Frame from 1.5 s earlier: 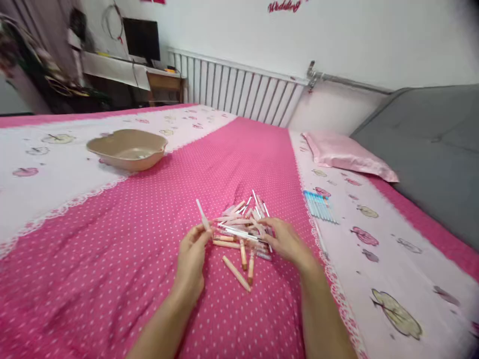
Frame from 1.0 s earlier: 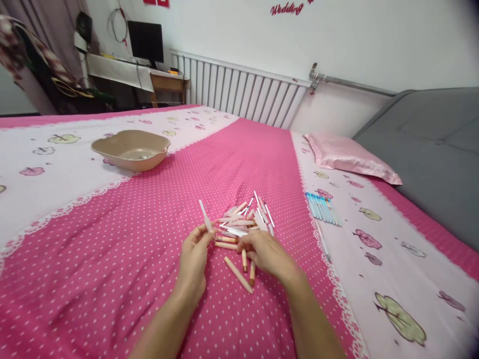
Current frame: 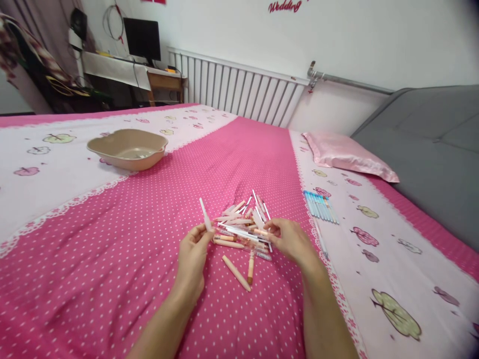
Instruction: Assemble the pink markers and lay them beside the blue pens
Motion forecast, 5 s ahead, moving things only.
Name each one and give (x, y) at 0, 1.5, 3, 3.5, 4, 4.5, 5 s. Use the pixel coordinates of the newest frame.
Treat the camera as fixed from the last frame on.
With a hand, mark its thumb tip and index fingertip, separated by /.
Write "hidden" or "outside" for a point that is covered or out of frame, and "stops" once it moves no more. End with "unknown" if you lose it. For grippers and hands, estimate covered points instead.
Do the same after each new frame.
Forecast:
pale pink marker body: (206, 218) (224, 221) (243, 233) (242, 231) (242, 233) stops
peach-pink marker barrel: (260, 232) (266, 233) (274, 206) (266, 210) stops
left hand: (219, 227)/(216, 226) (230, 234)/(228, 227) (237, 242)/(242, 235) (238, 243)/(242, 234) (238, 243)/(245, 233) (240, 244)/(248, 234) (241, 246)/(247, 236)
right hand: (268, 237)/(264, 230) (271, 229)/(268, 229) (281, 202)/(285, 200) (253, 214)/(256, 207) (249, 220)/(254, 207) (251, 221)/(254, 208) (246, 219)/(251, 214)

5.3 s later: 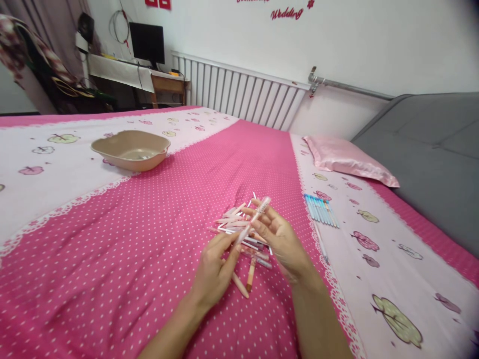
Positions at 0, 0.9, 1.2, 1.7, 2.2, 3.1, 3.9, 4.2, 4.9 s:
pale pink marker body: (244, 233) (244, 237) (242, 234) (242, 239) (241, 235) (242, 235) (243, 238) (244, 239) (239, 242)
peach-pink marker barrel: (261, 208) (263, 211) (258, 208) (262, 212) (257, 208) (256, 209) (255, 208) (254, 209) (248, 212)
left hand: (241, 246)/(249, 234) (242, 247)/(249, 237) (240, 246)/(247, 232) (243, 247)/(248, 236) (240, 245)/(247, 231) (242, 245)/(248, 232) (246, 246)/(255, 237) (245, 247)/(251, 240) (242, 249)/(242, 248)
right hand: (253, 221)/(252, 201) (249, 225)/(250, 208) (251, 224)/(248, 208) (245, 229)/(247, 211) (249, 225)/(246, 210) (250, 224)/(245, 210) (246, 230)/(242, 212) (245, 230)/(242, 217) (240, 233)/(240, 220)

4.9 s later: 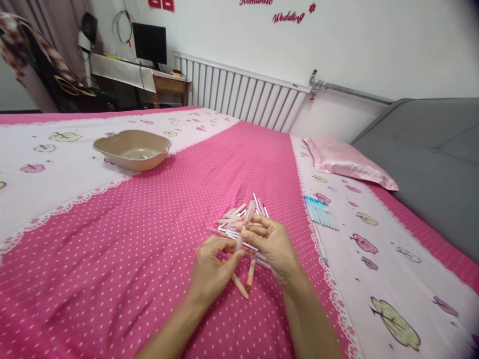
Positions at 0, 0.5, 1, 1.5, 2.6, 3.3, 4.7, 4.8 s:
pale pink marker body: (239, 242) (236, 240) (220, 225) (219, 217) (340, 247) (330, 249) (330, 257) (330, 257)
peach-pink marker barrel: (249, 212) (245, 212) (209, 201) (205, 191) (335, 230) (323, 232) (323, 238) (323, 238)
left hand: (242, 250)/(242, 249) (239, 247)/(239, 246) (227, 232)/(230, 223) (227, 228)/(228, 223) (224, 227)/(221, 221) (223, 226)/(221, 222) (216, 223)/(214, 218) (215, 222)/(213, 218)
right hand: (241, 233)/(241, 221) (236, 230)/(236, 217) (226, 243)/(231, 233) (224, 235)/(226, 232) (343, 257)/(342, 255) (336, 258)/(333, 256) (352, 240)/(351, 237) (350, 221)/(352, 216)

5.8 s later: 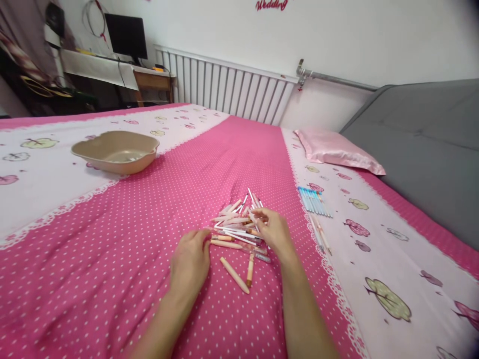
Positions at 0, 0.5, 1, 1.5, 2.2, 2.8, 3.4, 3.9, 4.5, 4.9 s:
thin white ink refill: hidden hidden hidden hidden hidden (233, 239) (259, 213) (259, 212) (258, 210) (243, 210)
pale pink marker body: (226, 244) (226, 244) (226, 244) (226, 244) (226, 244) (226, 244) (226, 244) (225, 242) (213, 232) (218, 233)
left hand: (206, 239)/(212, 234) (206, 245)/(213, 238) (202, 240)/(208, 229) (206, 239)/(209, 230) (206, 241)/(209, 231) (208, 241)/(214, 235) (210, 246)/(213, 248) (218, 240)/(223, 239) (217, 234)/(217, 231) (220, 237)/(222, 234)
right hand: (257, 221)/(250, 212) (245, 228)/(236, 222) (251, 214)/(246, 211) (253, 217)/(252, 208) (255, 235)/(249, 223) (241, 242)/(236, 242) (258, 208)/(258, 206) (258, 208)/(257, 206) (257, 206)/(257, 203) (247, 208)/(246, 202)

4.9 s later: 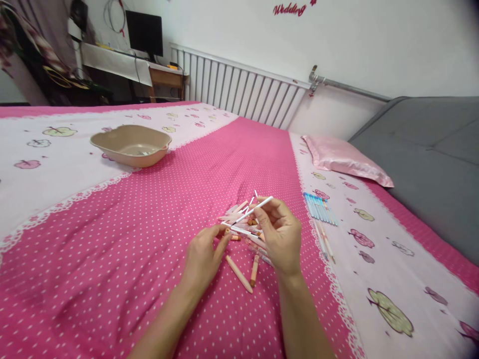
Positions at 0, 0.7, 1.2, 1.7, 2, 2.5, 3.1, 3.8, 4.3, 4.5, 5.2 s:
thin white ink refill: (254, 208) (239, 215) (231, 218) (224, 212) (216, 208) (217, 208) (238, 221) hidden hidden hidden hidden
pale pink marker body: (227, 229) (229, 235) (227, 229) (222, 224) (215, 221) (216, 221) (230, 227) (236, 230) (236, 232) stops
peach marker barrel with brown end: (234, 237) (234, 237) (234, 237) (234, 237) (234, 237) (226, 228) (256, 217) (249, 217) (245, 215) stops
left hand: (228, 234)/(229, 231) (234, 239)/(236, 235) (229, 234)/(233, 236) (227, 229)/(231, 223) (220, 226)/(221, 218) (220, 226)/(223, 220) (226, 233)/(231, 228) (231, 237)/(237, 232) (235, 238)/(240, 240) (237, 239)/(241, 243) (240, 240)/(245, 248)
right hand: (259, 207)/(257, 201) (242, 216)/(238, 206) (242, 218)/(240, 192) (248, 217)/(241, 197) (236, 230)/(226, 222) (232, 223)/(225, 224) (256, 215)/(259, 216) (248, 222)/(247, 215) (242, 226)/(240, 206) (243, 225)/(239, 207) (240, 227)/(238, 210)

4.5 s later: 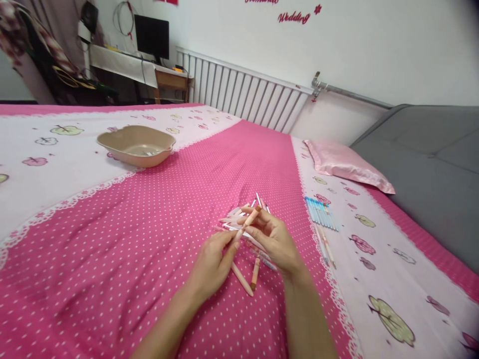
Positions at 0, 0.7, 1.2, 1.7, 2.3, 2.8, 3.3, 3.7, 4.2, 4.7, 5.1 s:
pale pink marker body: (239, 234) (241, 237) (240, 237) (241, 238) (242, 237) (242, 238) (240, 241) (241, 238) (238, 239) (237, 238) (246, 249)
left hand: (239, 241)/(243, 246) (242, 243)/(247, 250) (241, 244)/(247, 245) (243, 244)/(247, 247) (243, 244)/(246, 251) (243, 245)/(248, 247) (243, 243)/(249, 246) (243, 244)/(248, 248) (239, 243)/(242, 242) (245, 245)/(248, 235) (251, 254)/(266, 253)
right hand: (246, 227)/(242, 209) (243, 229)/(241, 213) (245, 233)/(244, 204) (245, 230)/(246, 207) (250, 226)/(250, 203) (253, 226)/(250, 201) (242, 235)/(245, 208) (248, 231)/(243, 209) (241, 232)/(239, 217) (244, 231)/(242, 217) (249, 238)/(241, 220)

